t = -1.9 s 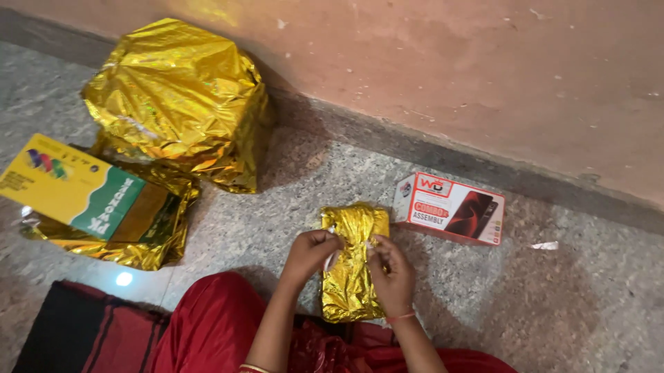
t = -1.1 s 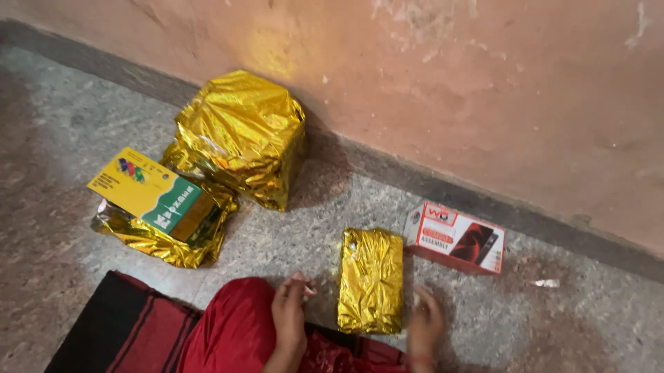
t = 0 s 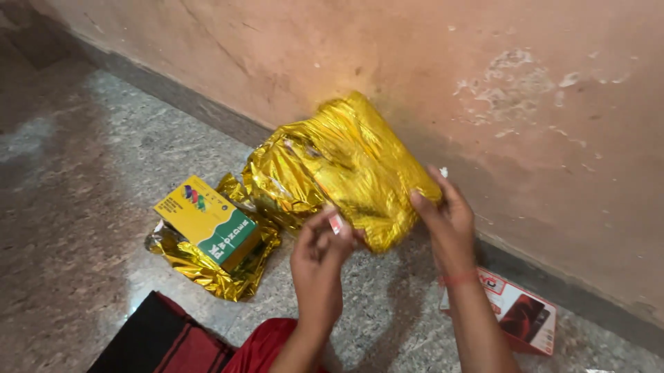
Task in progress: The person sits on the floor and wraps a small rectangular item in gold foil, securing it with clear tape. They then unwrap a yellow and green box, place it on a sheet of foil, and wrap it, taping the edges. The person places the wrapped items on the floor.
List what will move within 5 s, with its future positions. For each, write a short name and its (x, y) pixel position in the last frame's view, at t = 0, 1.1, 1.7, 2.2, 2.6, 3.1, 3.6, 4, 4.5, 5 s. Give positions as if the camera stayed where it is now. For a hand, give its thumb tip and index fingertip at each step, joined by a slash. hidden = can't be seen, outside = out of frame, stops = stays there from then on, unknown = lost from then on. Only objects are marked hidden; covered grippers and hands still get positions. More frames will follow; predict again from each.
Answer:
small gold foil-wrapped package: (371, 171) (303, 126) stops
yellow and green box: (205, 220) (209, 227) (350, 276) (393, 300) stops
gold and silver foil sheet: (223, 264) (240, 262) (350, 318) (371, 332) stops
small roll of clear tape: (336, 224) (241, 275) (391, 341) (403, 359) (422, 364) (428, 361) (467, 368) (494, 353) (475, 337) (467, 327)
left hand: (343, 234)/(335, 212) (234, 265)/(242, 265) (393, 325)/(391, 342) (401, 364)/(402, 356) (423, 370)/(427, 358) (428, 365)/(434, 351) outside/(467, 347) (492, 368)/(485, 329) (484, 349)/(472, 324) (470, 337)/(460, 320)
right hand: (416, 197)/(427, 171) (433, 360)/(447, 345) (459, 371)/(469, 356) (511, 335)/(509, 327) (494, 298)/(492, 292) (467, 340)/(466, 331) (469, 358)/(463, 353) (495, 341)/(489, 339) (495, 328)/(487, 324) (484, 314)/(496, 314)

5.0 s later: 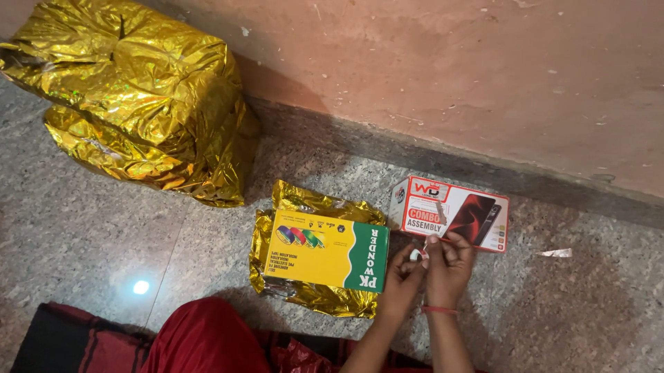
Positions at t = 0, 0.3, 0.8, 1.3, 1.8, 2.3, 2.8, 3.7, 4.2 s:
yellow and green box: (327, 252) (327, 252) (327, 252) (313, 259) (399, 307) (420, 356) (407, 335) outside outside
gold and silver foil sheet: (316, 289) (316, 289) (316, 289) (313, 295) (333, 276) (328, 265) (301, 256) (307, 250) (380, 288)
red and white phone parts box: (452, 214) (452, 214) (452, 214) (452, 214) (458, 215) (470, 228) (493, 238) (530, 248) (530, 248)
left hand: (425, 264)/(415, 247) (422, 261)/(412, 245) (425, 313)/(400, 265) (277, 303)/(262, 288) (293, 309)/(295, 298) (301, 312)/(278, 264) (270, 300)/(262, 278) (343, 335)/(345, 316) (286, 284)/(279, 254)
right hand: (434, 238)/(448, 234) (432, 236)/(444, 241) (431, 242)/(439, 243) (332, 310)/(337, 222) (401, 334)/(453, 278) (422, 360)/(481, 309) (404, 322)/(466, 283) (381, 294)/(388, 269) (483, 286)/(475, 270)

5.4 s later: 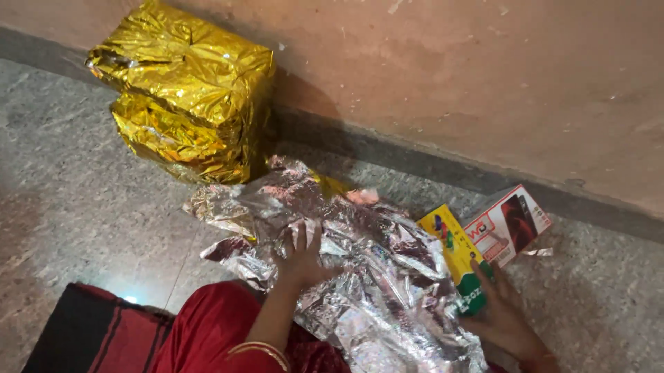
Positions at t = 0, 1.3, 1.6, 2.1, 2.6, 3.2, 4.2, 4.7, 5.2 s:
yellow and green box: (454, 257) (375, 225) (381, 237) (387, 223) (373, 199) (366, 210) (442, 202) (379, 225) (385, 217)
gold and silver foil sheet: (348, 264) (415, 240) (423, 253) (425, 239) (388, 247) (398, 242) (374, 256) (397, 256) (395, 249)
left hand: (349, 272)/(318, 220) (332, 330)/(337, 306) (314, 303)/(299, 293) (310, 254)/(298, 244) (272, 196)/(257, 198) (347, 235)/(323, 234) (336, 351)/(338, 324) (325, 317)/(314, 266) (319, 305)/(302, 251)
right hand: (460, 323)/(474, 264) (405, 249)/(407, 233) (400, 270)/(413, 258) (354, 288)/(404, 246) (386, 275)/(394, 256) (359, 300)/(381, 249) (446, 260)/(440, 247) (401, 266)/(391, 256) (411, 269)/(392, 249)

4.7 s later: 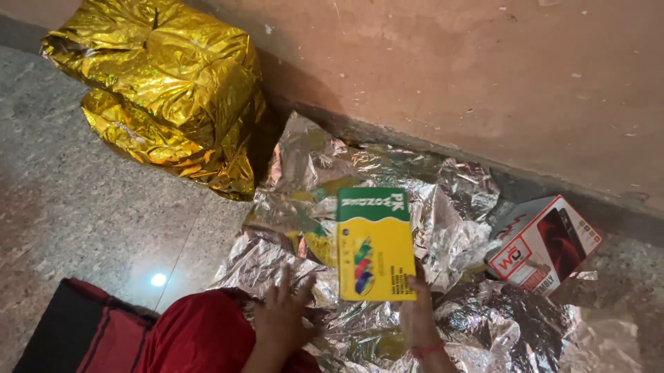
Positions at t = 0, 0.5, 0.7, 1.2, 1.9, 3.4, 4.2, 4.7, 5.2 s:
yellow and green box: (376, 245) (382, 247) (368, 251) (375, 248) (373, 253) (385, 238) (397, 240) (374, 235) (359, 237)
gold and silver foil sheet: (405, 269) (402, 263) (405, 262) (405, 262) (409, 261) (442, 268) (445, 259) (434, 260) (441, 257)
left hand: (318, 334)/(311, 276) (313, 320)/(298, 258) (314, 317)/(299, 257) (311, 313)/(297, 257) (257, 232)/(247, 243) (378, 234)/(357, 200) (391, 254)/(380, 211) (341, 177)/(311, 156) (300, 191)/(303, 192)
right hand: (410, 281)/(399, 266) (418, 289)/(399, 262) (397, 289)/(399, 263) (402, 286)/(393, 267) (397, 285)/(406, 273) (381, 281)/(399, 253) (384, 282)/(399, 251) (378, 290)/(389, 255) (379, 290)/(387, 254)

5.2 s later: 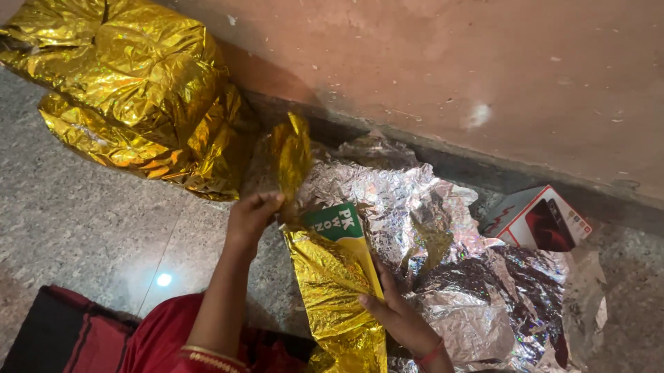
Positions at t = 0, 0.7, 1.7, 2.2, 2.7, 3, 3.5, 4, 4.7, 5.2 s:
yellow and green box: (342, 240) (358, 238) (358, 228) (348, 230) hidden hidden hidden hidden hidden hidden
gold and silver foil sheet: (425, 259) (415, 255) (407, 264) (388, 256) (358, 252) (378, 274) (377, 274) (359, 270) (350, 278) (359, 275)
left hand: (278, 196)/(282, 196) (282, 167)/(275, 183) (368, 273)/(352, 224) (366, 273)/(340, 228) (368, 274)/(353, 245) (355, 284)/(344, 248) (317, 232)/(311, 239) (264, 280)/(217, 258) (354, 297)/(349, 262) (355, 298)/(348, 269)
right hand: (363, 296)/(372, 256) (364, 296)/(375, 259) (418, 251)/(444, 223) (420, 212)/(421, 173) (351, 317)/(355, 282) (344, 331)/(355, 300) (366, 338)/(358, 308) (382, 324)/(389, 298) (378, 264)/(397, 234) (481, 321)/(487, 314)

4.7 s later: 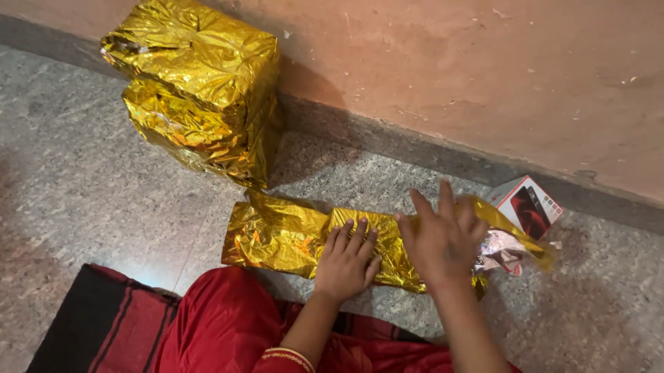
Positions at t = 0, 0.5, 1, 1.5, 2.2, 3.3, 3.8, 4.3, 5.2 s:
gold and silver foil sheet: (368, 247) (371, 249) (366, 246) (352, 245) (365, 247) (362, 248) (350, 243) (357, 245) (350, 243)
left hand: (376, 256)/(372, 228) (377, 256)/(371, 233) (359, 255)/(360, 233) (271, 210)/(272, 208) (333, 204)/(325, 203) (329, 154)/(331, 144) (428, 228)/(435, 191) (325, 284)/(344, 267) (364, 287)/(357, 246)
right hand: (403, 218)/(417, 195) (477, 276)/(481, 273) (363, 278)/(382, 231) (370, 286)/(384, 236) (372, 285)/(384, 236) (373, 287)/(384, 237) (374, 285)/(384, 250) (367, 286)/(382, 236) (392, 290)/(394, 270)

